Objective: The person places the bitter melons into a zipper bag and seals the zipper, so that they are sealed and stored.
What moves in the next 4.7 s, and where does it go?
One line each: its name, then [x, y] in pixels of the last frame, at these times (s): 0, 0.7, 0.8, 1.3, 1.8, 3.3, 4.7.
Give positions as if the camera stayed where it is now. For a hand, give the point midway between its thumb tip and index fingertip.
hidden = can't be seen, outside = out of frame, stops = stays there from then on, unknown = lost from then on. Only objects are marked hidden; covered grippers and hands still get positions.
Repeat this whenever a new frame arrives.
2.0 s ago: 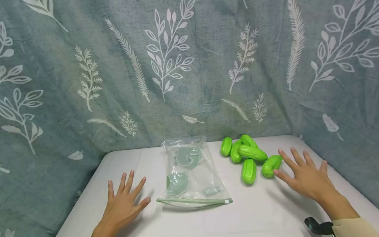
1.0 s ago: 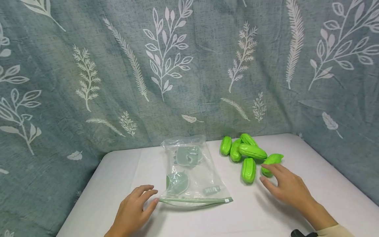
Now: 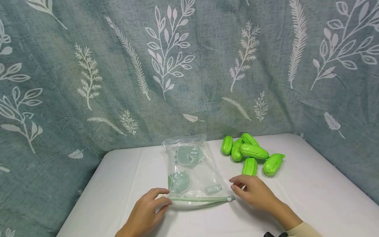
left hand: [174, 202] [177, 201] [177, 201] [181, 206] [181, 206] [184, 198] [184, 184]
right hand: [234, 182] [229, 186] [228, 186] [221, 191] [217, 195] [217, 199] [221, 193]

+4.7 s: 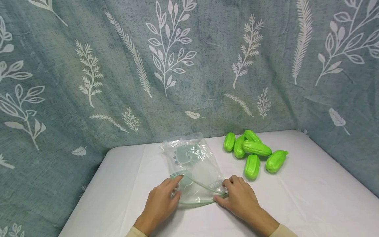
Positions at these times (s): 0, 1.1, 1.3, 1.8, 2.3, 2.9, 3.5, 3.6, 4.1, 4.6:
left hand: [186, 182] [190, 177] [191, 179] [194, 185] [193, 183] [192, 185] [193, 183] [193, 182] [191, 180] [191, 178]
right hand: [223, 190] [217, 190] [217, 186] [218, 182] [219, 180] [218, 182] [218, 182] [218, 181] [218, 181] [223, 176]

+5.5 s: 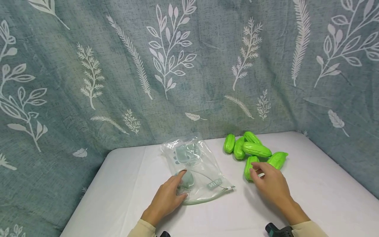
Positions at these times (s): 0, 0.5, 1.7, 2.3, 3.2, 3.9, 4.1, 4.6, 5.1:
green bitter melon: [277, 161] [277, 161] [276, 162] [276, 162] [277, 163] [280, 160] [280, 161] [283, 155] [277, 153]
right hand: [254, 165] [272, 159] [279, 160] [277, 159] [277, 161] [281, 160] [282, 160] [284, 155] [282, 155]

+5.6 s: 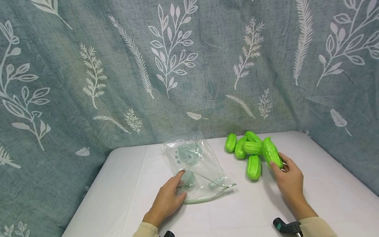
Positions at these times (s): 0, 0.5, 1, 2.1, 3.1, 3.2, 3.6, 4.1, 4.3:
green bitter melon: [272, 153] [267, 155] [263, 155] [251, 160] [238, 166] [237, 166] [233, 169] stops
right hand: [277, 155] [272, 156] [270, 156] [258, 159] [245, 164] [245, 165] [241, 168] stops

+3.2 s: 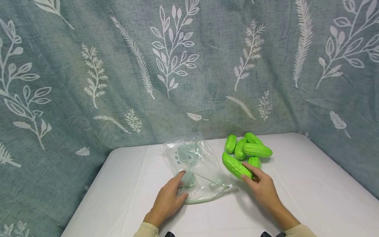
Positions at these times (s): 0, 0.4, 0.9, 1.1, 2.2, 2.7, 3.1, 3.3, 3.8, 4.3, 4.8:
green bitter melon: [237, 167] [232, 170] [231, 170] [230, 170] [217, 182] [210, 189] [210, 189] [208, 189] [206, 186] [201, 184] [199, 181]
right hand: [244, 166] [241, 169] [239, 169] [238, 170] [226, 181] [220, 187] [217, 188] [216, 188] [214, 184] [208, 185] [207, 182]

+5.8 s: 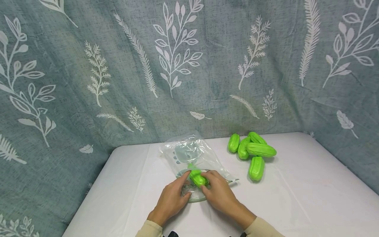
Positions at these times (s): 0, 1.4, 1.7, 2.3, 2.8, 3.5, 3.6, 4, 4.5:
green bitter melon: [197, 176] [193, 171] [190, 169] [189, 167] stops
right hand: [205, 178] [204, 177] [203, 178] [203, 180] [214, 177] [244, 169] [248, 167] [262, 163] [265, 165]

